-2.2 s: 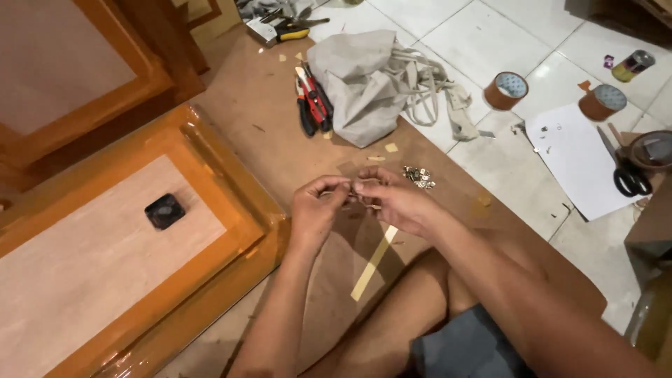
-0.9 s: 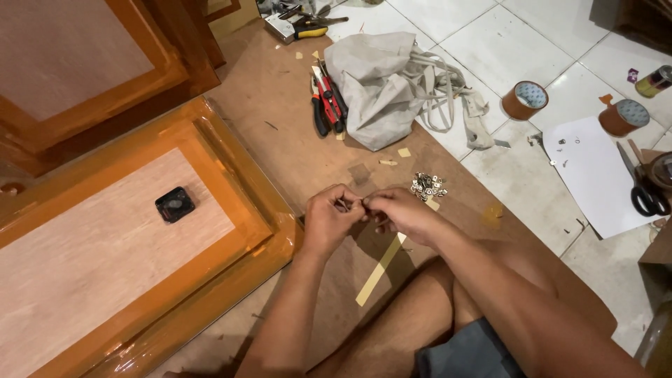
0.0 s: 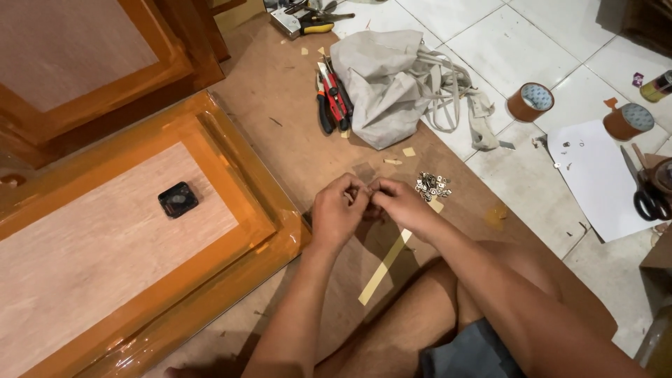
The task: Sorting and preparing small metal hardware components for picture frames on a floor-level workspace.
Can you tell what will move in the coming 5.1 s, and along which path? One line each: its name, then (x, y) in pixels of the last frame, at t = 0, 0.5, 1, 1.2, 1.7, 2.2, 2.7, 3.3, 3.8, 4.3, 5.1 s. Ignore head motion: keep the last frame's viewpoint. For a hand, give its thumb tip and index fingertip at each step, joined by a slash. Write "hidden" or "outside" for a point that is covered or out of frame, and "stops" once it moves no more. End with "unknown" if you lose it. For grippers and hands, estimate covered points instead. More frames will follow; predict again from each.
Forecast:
small silver hanger plate: (369, 192) (372, 190) (352, 195) (353, 198) (355, 199) (356, 200) (358, 201) (351, 197) (369, 190) (367, 198) (367, 197)
left hand: (365, 192)/(366, 190) (369, 192)/(370, 189) (346, 194)/(347, 191) (348, 198)/(349, 195) (352, 201)/(348, 198) (358, 200)/(355, 198) (353, 200)/(352, 192) (343, 197)/(352, 195) (367, 191)/(369, 188) (361, 204)/(362, 201) (363, 205)/(363, 207)
right hand: (369, 196)/(365, 197) (373, 189)/(370, 192) (371, 202)/(364, 195) (386, 194)/(380, 186) (421, 179)/(423, 176) (422, 180)/(429, 174) (389, 195)/(389, 190) (371, 209)/(374, 206) (368, 188)/(367, 193) (369, 201)/(371, 203) (370, 204)/(370, 201)

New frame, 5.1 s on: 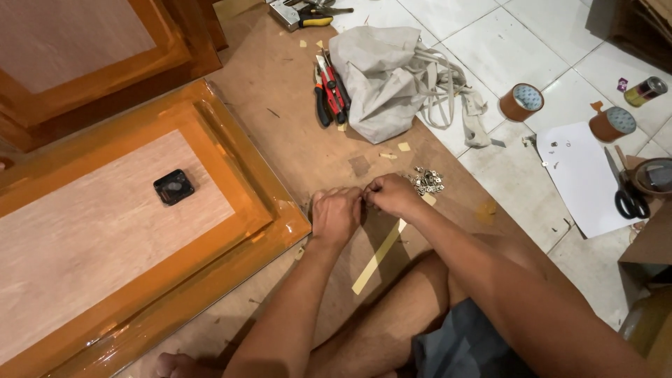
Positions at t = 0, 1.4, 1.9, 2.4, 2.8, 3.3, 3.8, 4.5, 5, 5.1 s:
small silver hanger plate: (363, 192) hidden (364, 179) hidden hidden hidden (372, 172) (371, 177) stops
left hand: (359, 199)/(358, 202) (364, 182)/(364, 180) (366, 180)/(363, 179) (353, 188)/(353, 191) (353, 183)/(353, 191) (362, 184)/(354, 182) (371, 172)/(374, 167) (371, 181)/(373, 174) stops
right hand: (366, 198)/(366, 196) (386, 165)/(387, 168) (365, 178)/(364, 172) (430, 154)/(430, 149) (418, 174)/(418, 169) (404, 171)/(409, 169) (373, 173)/(374, 164) (373, 183)/(378, 166) stops

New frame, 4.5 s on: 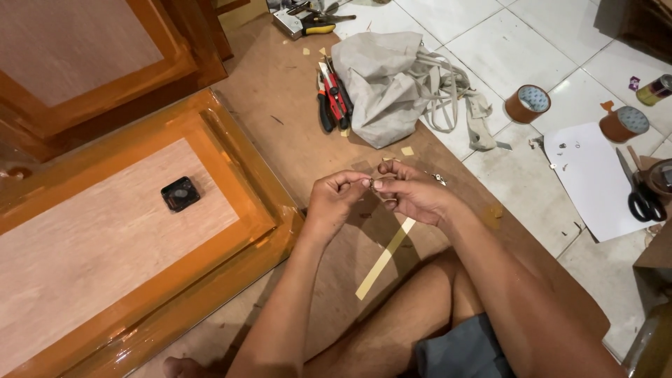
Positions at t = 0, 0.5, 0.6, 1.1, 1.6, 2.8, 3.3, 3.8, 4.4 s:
small silver hanger plate: (371, 183) (370, 183) (369, 184) (367, 182) (361, 184) (358, 192) (345, 179) (355, 182) (351, 185)
small metal hanger ring: (373, 184) (371, 185) (370, 186) (367, 187) (363, 188) (360, 191) hidden hidden (360, 187)
left hand: (370, 186)/(372, 180) (367, 187)/(369, 179) (366, 188)/(369, 179) (365, 188)/(366, 187) (357, 182)/(359, 179) (356, 186)/(356, 189) (342, 176)/(342, 181) (347, 176)/(350, 182) (345, 182)/(347, 184)
right hand: (372, 189)/(378, 171) (370, 188)/(375, 171) (369, 189)/(375, 172) (368, 176)/(366, 186) (360, 189)/(357, 185) (365, 193)/(358, 183) (359, 187)/(361, 178) (349, 201)/(350, 197) (367, 189)/(363, 170)

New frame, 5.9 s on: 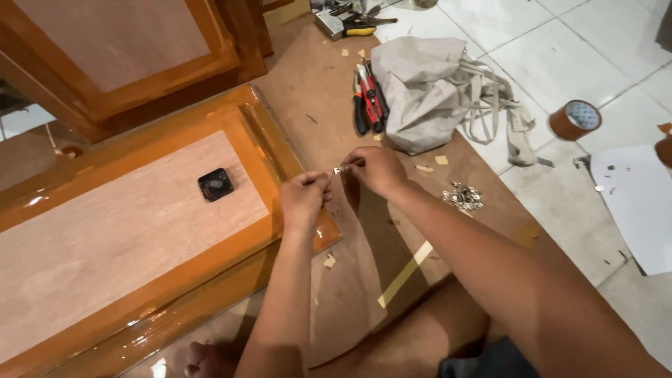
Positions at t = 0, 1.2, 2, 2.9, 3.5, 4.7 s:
small silver hanger plate: (337, 170) (325, 169) (328, 168) (372, 180) (379, 181) (374, 183)
small metal hanger ring: (344, 168) (331, 166) hidden (378, 181) (383, 182) (377, 184)
left hand: (330, 177)/(328, 175) (320, 174)/(320, 174) (322, 174)/(322, 172) (363, 182)/(364, 182) (370, 183)/(369, 182) (369, 184)/(365, 180)
right hand: (349, 166)/(345, 162) (346, 173)/(340, 168) (352, 167)/(353, 167) (387, 180)/(385, 173) (381, 183)/(382, 171) (372, 184)/(369, 180)

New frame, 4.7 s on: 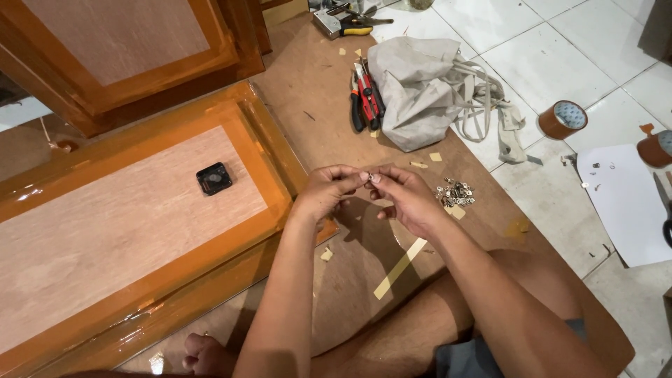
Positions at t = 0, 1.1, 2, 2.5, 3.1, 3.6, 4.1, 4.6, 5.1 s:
small silver hanger plate: (372, 177) (372, 165) (368, 169) (374, 171) (382, 171) (379, 177) (383, 187) stops
small metal hanger ring: (375, 178) (378, 171) (371, 175) (377, 174) (384, 172) (381, 178) (386, 189) stops
left hand: (368, 178)/(364, 174) (379, 177)/(371, 156) (368, 171)/(365, 161) (372, 177)/(370, 161) (385, 180)/(380, 162) (379, 181)/(375, 167) (380, 189)/(382, 179) (379, 185)/(377, 172) (384, 189)/(382, 175)
right hand: (370, 178)/(367, 174) (379, 169)/(374, 162) (372, 177)/(374, 164) (376, 177)/(379, 169) (386, 176)/(389, 166) (381, 182)/(380, 162) (378, 200)/(373, 172) (387, 180)/(386, 169) (388, 185)/(393, 164)

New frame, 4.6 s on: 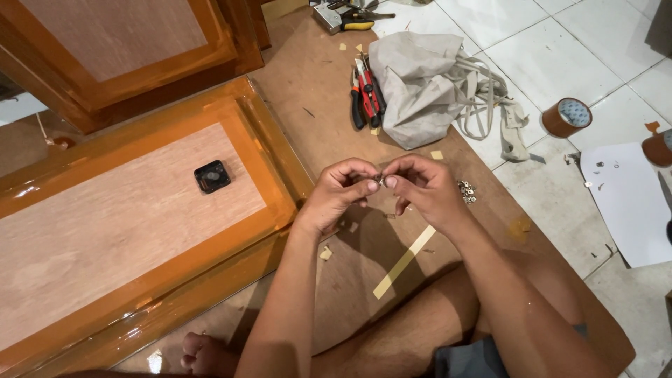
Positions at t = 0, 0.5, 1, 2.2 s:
left hand: (379, 185)/(377, 172) (384, 190)/(382, 175) (381, 177)/(379, 168) (368, 172)/(376, 172)
right hand: (386, 181)/(386, 169) (388, 186)/(393, 164) (390, 184)/(400, 165) (380, 179)/(380, 158)

